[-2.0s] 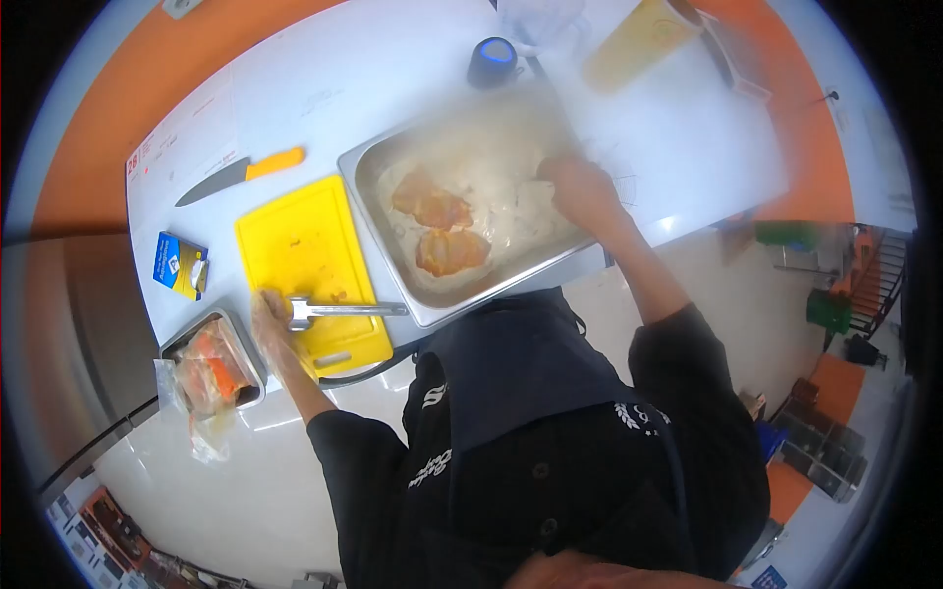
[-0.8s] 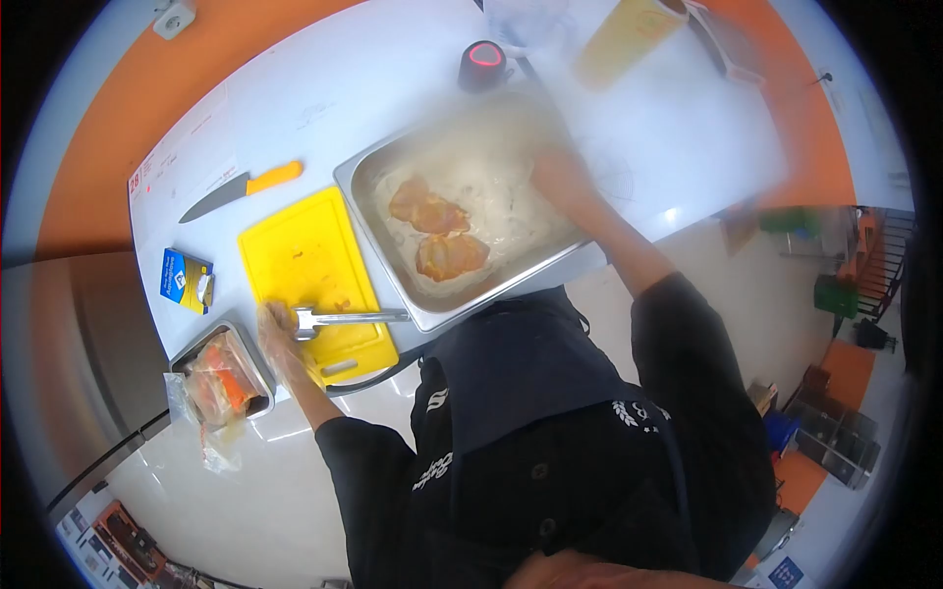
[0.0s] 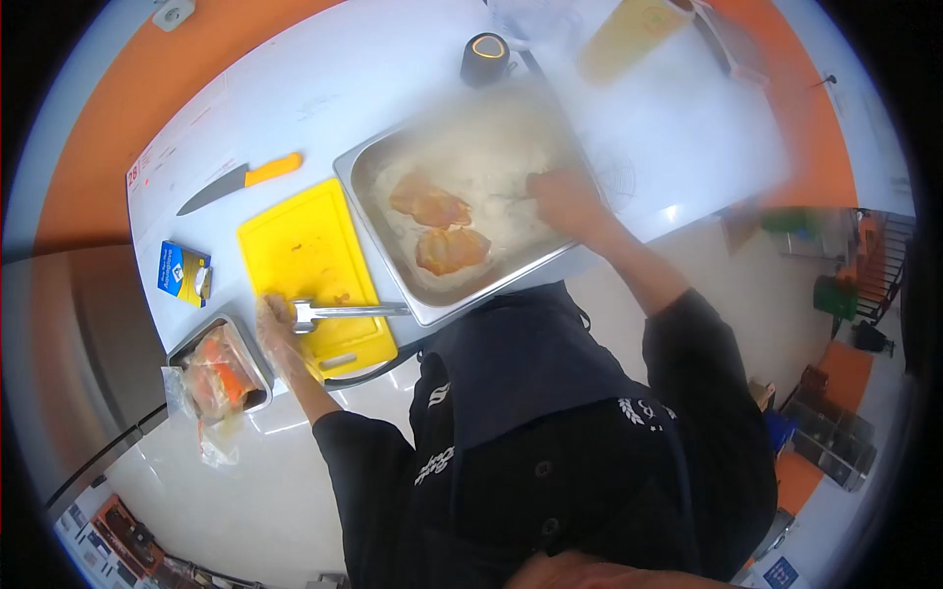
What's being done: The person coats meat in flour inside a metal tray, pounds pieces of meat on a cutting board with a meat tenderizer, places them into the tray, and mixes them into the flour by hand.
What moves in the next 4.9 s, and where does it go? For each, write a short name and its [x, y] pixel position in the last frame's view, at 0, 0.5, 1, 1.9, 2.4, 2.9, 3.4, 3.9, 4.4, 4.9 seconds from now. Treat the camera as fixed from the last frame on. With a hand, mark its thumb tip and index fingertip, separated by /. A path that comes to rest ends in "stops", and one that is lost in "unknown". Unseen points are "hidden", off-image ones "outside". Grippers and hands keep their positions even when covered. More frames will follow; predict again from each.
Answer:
metal spoon: [516, 196] [506, 188] [509, 178] [491, 201] [534, 200] [495, 179] [531, 185] [506, 196] [516, 170] [474, 164]
right hand: [545, 197]/[536, 191] [528, 184]/[519, 181] [531, 180]/[516, 171] [519, 205]/[511, 201] [561, 192]/[550, 189] [533, 178]/[509, 166] [567, 186]/[552, 174] [536, 186]/[528, 186] [542, 174]/[526, 163] [497, 174]/[482, 165]

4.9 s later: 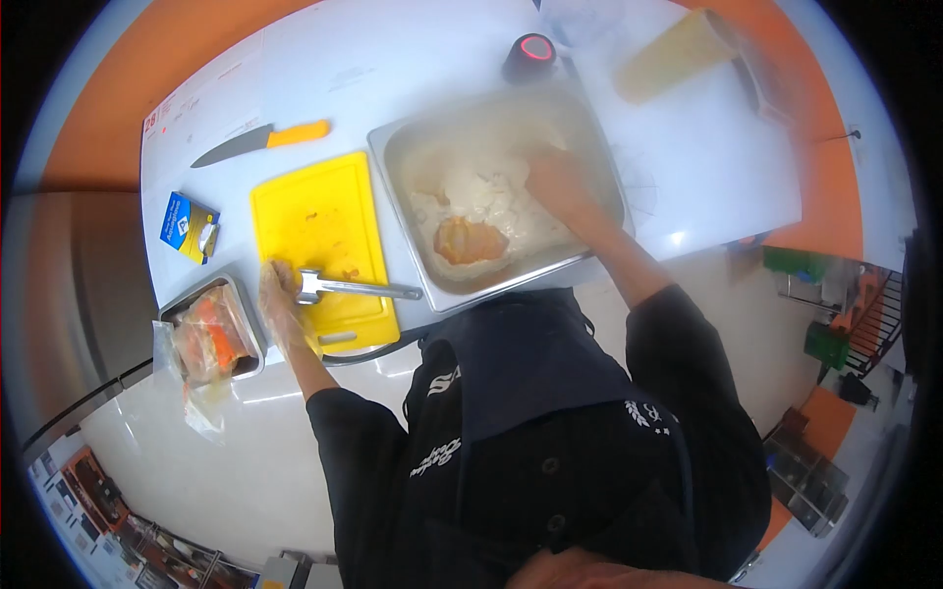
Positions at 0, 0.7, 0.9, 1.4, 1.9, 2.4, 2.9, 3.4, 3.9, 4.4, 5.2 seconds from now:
metal spoon: [508, 159] [529, 198] [513, 201] [554, 181] [488, 164] [491, 166] [495, 156] [500, 148] [516, 143] [477, 154] [472, 159]
right hand: [530, 172]/[516, 161] [559, 208]/[548, 199] [543, 199]/[535, 195] [586, 183]/[573, 175] [518, 172]/[497, 158] [522, 166]/[509, 157] [523, 160]/[513, 150] [524, 161]/[514, 152] [536, 140]/[525, 139] [502, 165]/[488, 148] [501, 167]/[490, 152]

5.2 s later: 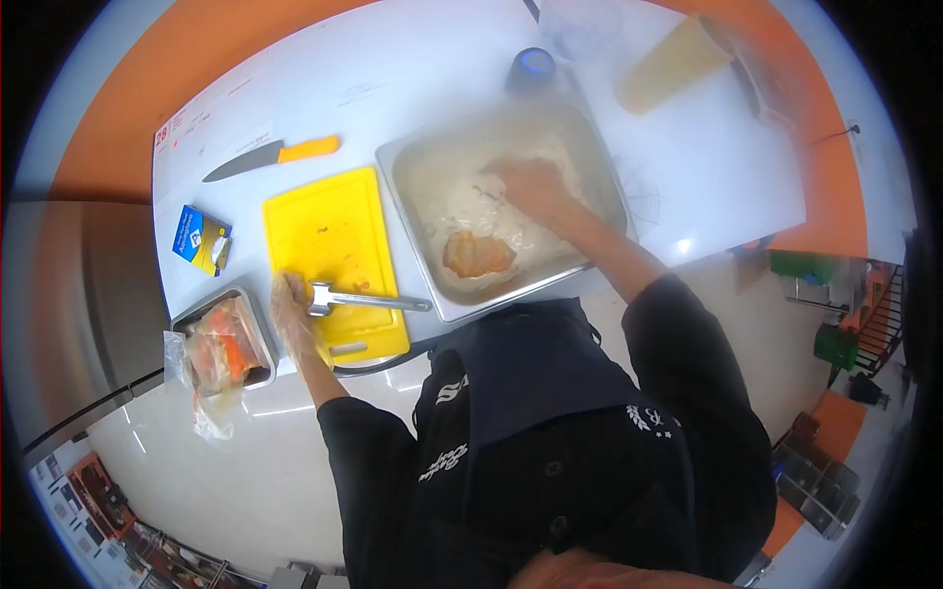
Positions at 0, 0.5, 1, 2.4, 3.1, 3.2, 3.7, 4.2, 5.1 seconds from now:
metal spoon: [477, 174] [498, 188] [534, 192] [565, 238] [550, 211] [565, 216] [539, 230] [538, 251] [524, 226]
right hand: [505, 181]/[494, 166] [529, 191]/[508, 177] [568, 198]/[549, 184] [603, 227]/[587, 224] [585, 214]/[572, 206] [600, 219]/[590, 213] [562, 234]/[560, 231] [564, 244]/[566, 246] [560, 230]/[551, 224]

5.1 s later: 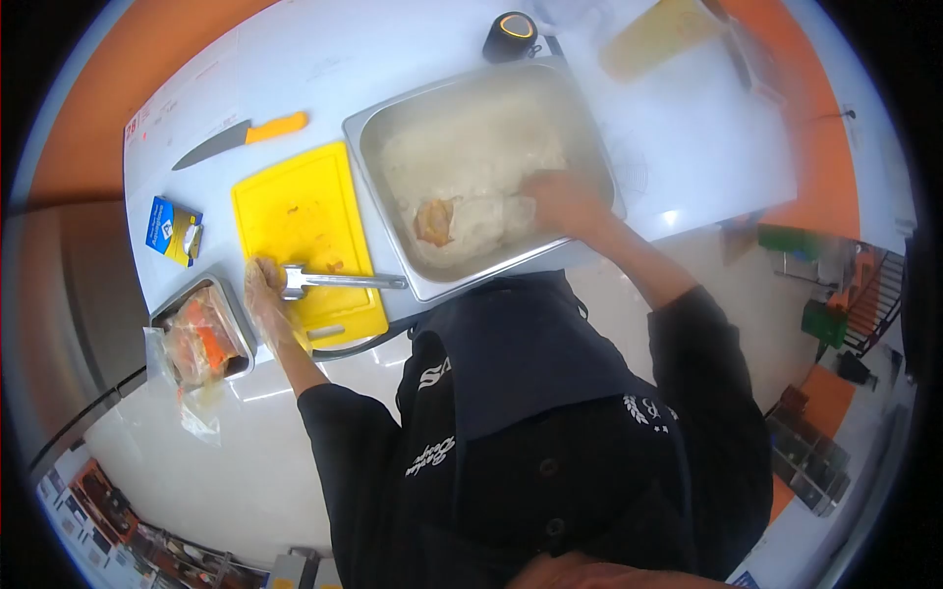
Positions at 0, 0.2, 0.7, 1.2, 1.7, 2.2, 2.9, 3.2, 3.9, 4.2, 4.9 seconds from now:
metal spoon: [504, 196] [499, 219] [483, 222] [487, 237] [498, 179] [490, 162] [499, 146] [487, 160] [482, 187] [472, 195] [470, 185]
right hand: [542, 201]/[533, 194] [530, 214]/[521, 209] [501, 226]/[502, 225] [522, 221]/[522, 226] [525, 183]/[516, 177] [499, 163]/[497, 162] [515, 160]/[514, 155] [501, 167]/[503, 167] [511, 186]/[506, 188] [507, 193]/[495, 188] [506, 190]/[487, 183]

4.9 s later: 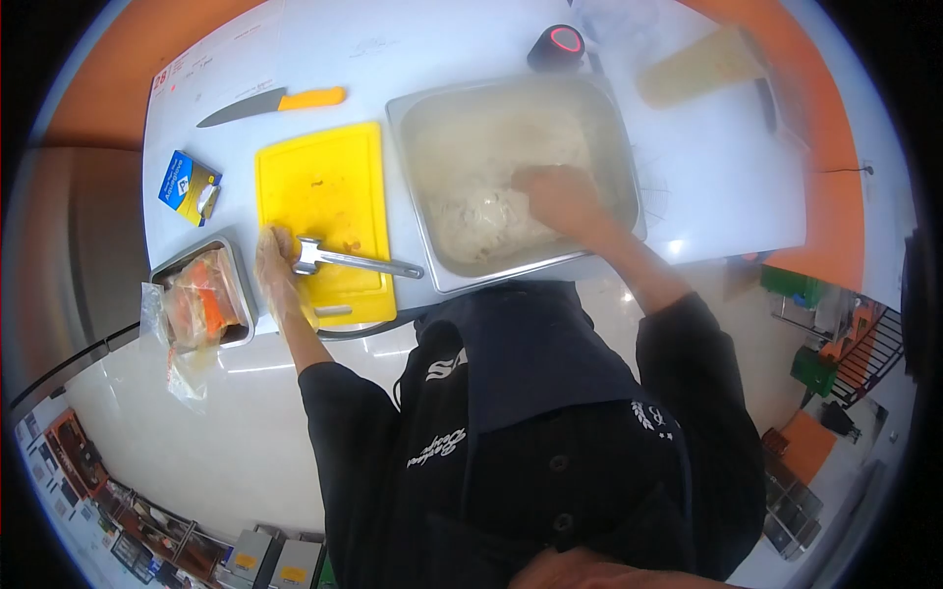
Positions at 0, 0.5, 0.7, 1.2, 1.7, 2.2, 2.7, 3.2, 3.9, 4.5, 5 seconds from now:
metal spoon: [502, 186] [502, 185] [499, 187] [506, 200] [524, 192] [578, 164] [573, 163] [565, 155] [604, 184] [609, 199] [618, 175]
right hand: [537, 196]/[519, 186] [531, 193]/[522, 188] [527, 194]/[519, 188] [539, 206]/[528, 199] [558, 199]/[544, 192] [599, 162]/[595, 157] [594, 160]/[591, 155] [580, 166]/[577, 157] [628, 195]/[626, 194] [633, 206]/[628, 204] [636, 176]/[631, 172]

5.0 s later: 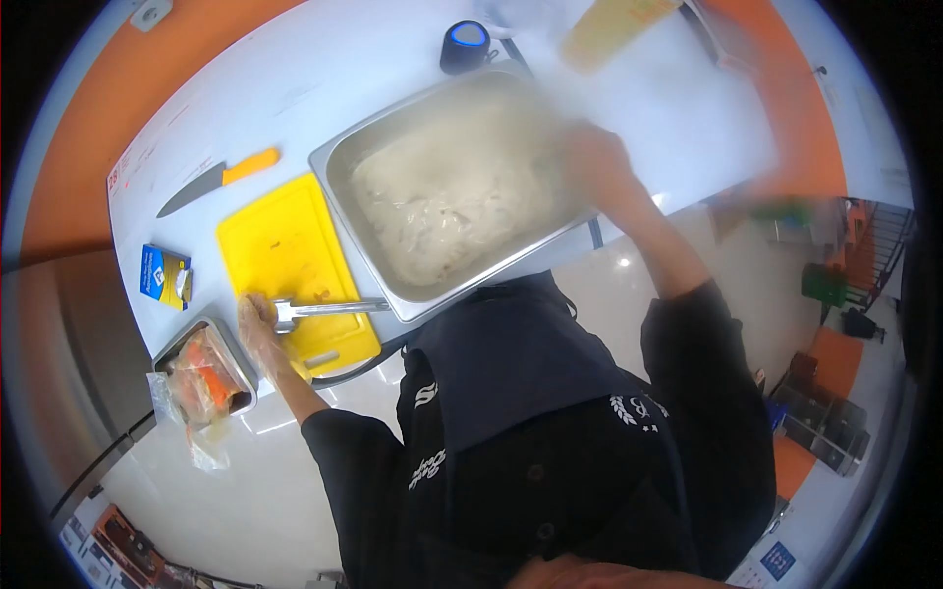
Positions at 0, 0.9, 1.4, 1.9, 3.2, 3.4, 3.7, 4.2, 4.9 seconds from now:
metal meat tenderizer: [323, 309] [323, 309] [323, 309] [323, 309] [323, 309] [313, 302] [313, 307] [337, 287] [353, 287]
clear plastic bag of raw meat: [196, 390] [196, 390] [196, 390] [196, 390] [193, 426] [210, 387] [200, 389] [183, 422] [180, 425]
piece of raw meat: hidden hidden hidden hidden hidden hidden hidden [159, 431] [202, 361]
left hand: [242, 300]/[254, 300] [239, 300]/[251, 300] [241, 300]/[252, 295] [244, 300]/[256, 303] [193, 442]/[193, 436] [192, 398]/[182, 395] [182, 393]/[184, 394] [155, 426]/[162, 425] [202, 354]/[197, 352]
right hand: [566, 151]/[561, 149] [521, 105]/[518, 102] [536, 121]/[529, 116] [579, 190]/[575, 178] [415, 386]/[404, 381] [341, 370]/[333, 362] [292, 368]/[288, 359] [328, 328]/[316, 314] [359, 333]/[350, 316]

